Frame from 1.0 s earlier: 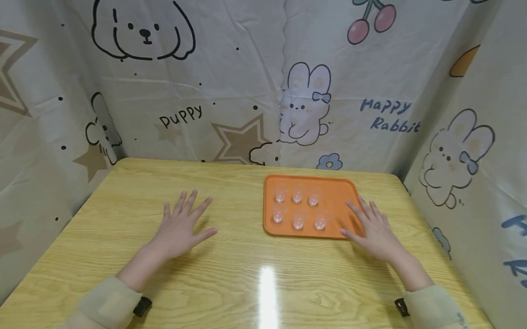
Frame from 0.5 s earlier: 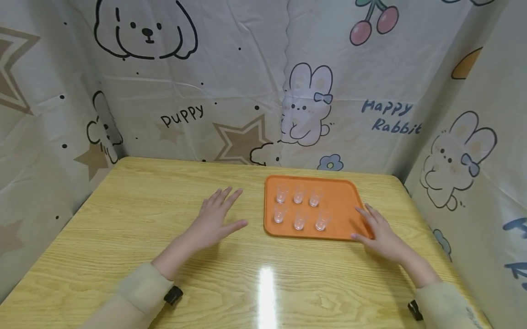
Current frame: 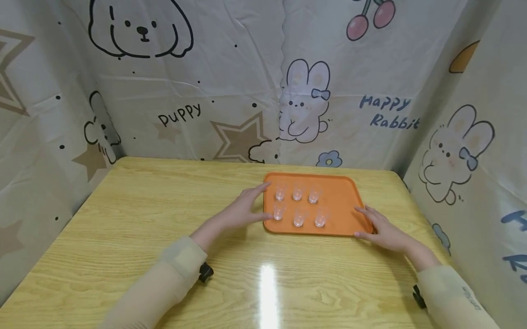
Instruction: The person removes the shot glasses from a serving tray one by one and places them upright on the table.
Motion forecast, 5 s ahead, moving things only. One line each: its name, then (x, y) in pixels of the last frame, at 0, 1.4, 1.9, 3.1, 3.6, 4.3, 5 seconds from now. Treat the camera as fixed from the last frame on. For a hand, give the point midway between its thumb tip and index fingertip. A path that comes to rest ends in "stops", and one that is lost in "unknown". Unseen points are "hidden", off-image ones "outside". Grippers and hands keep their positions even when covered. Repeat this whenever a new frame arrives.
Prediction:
clear shot glass: (278, 213) (277, 212) (258, 202) (237, 177) (242, 181) stops
left hand: (271, 198) (279, 206) (260, 196) (240, 172) (244, 176) (244, 175) (240, 168)

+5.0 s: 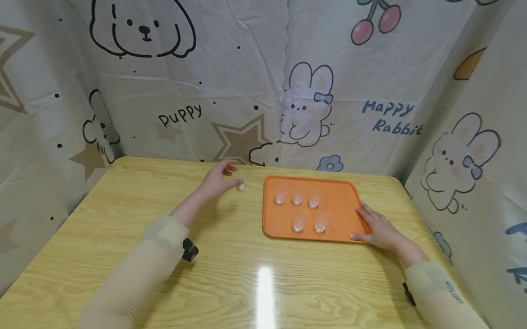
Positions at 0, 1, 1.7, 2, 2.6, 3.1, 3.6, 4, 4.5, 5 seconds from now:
clear shot glass: (298, 223) (298, 223) (298, 223) (299, 223) (296, 222) (288, 212) (264, 192) (241, 174) (223, 172) (224, 180)
left hand: (241, 171) (275, 197) (297, 212) (301, 215) (298, 216) (290, 209) (267, 188) (243, 172) (225, 169) (226, 173)

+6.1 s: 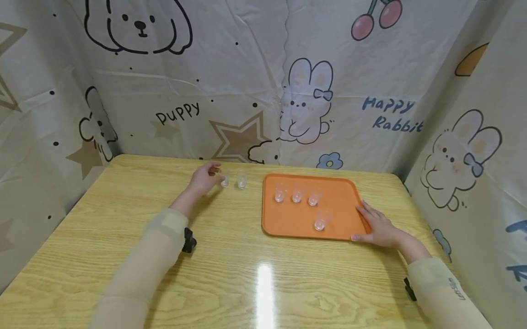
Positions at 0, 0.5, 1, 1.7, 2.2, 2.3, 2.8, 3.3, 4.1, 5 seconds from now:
clear shot glass: (319, 222) (319, 222) (319, 222) (319, 222) (319, 222) (319, 222) (319, 222) (320, 221) (311, 212) (280, 180)
left hand: (223, 170) (223, 167) (241, 173) (279, 183) (307, 199) (311, 202) (320, 212) (321, 216) (313, 207) (281, 177)

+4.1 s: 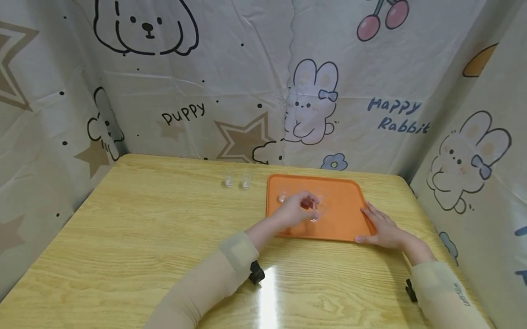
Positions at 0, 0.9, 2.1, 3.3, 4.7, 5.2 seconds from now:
clear shot glass: (315, 213) (284, 180) (209, 166) (210, 179) stops
left hand: (317, 208) (285, 178) (210, 162) (210, 171) (243, 180) (267, 183)

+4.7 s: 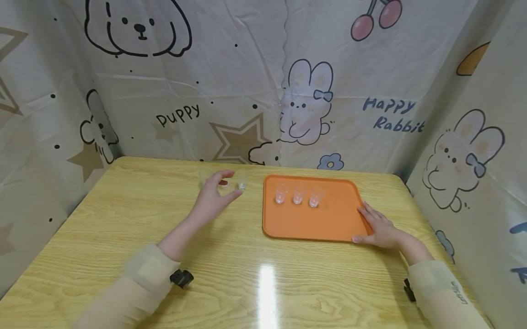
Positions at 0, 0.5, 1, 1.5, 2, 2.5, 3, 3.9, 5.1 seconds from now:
clear shot glass: (280, 196) (280, 196) (280, 196) (280, 196) (280, 195) (277, 192) (263, 186) (238, 196) (240, 201)
left hand: (238, 181) (262, 184) (274, 186) (280, 191) (280, 191) (277, 186) (264, 181) (240, 192) (242, 190)

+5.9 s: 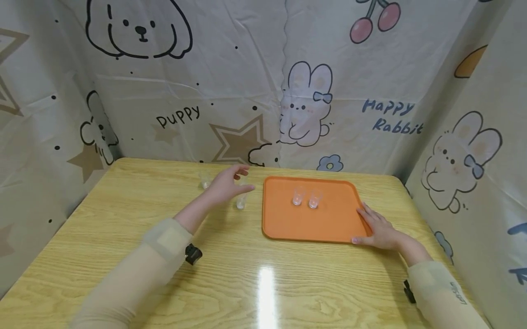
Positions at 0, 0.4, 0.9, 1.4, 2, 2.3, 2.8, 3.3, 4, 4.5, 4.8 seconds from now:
clear shot glass: (297, 197) (297, 197) (297, 197) (297, 197) (298, 197) (298, 198) (296, 192) (292, 185) (263, 177) (236, 184) (224, 187)
left hand: (252, 176) (266, 173) (284, 176) (296, 184) (299, 192) (300, 194) (299, 188) (294, 180) (265, 174) (238, 182) (227, 183)

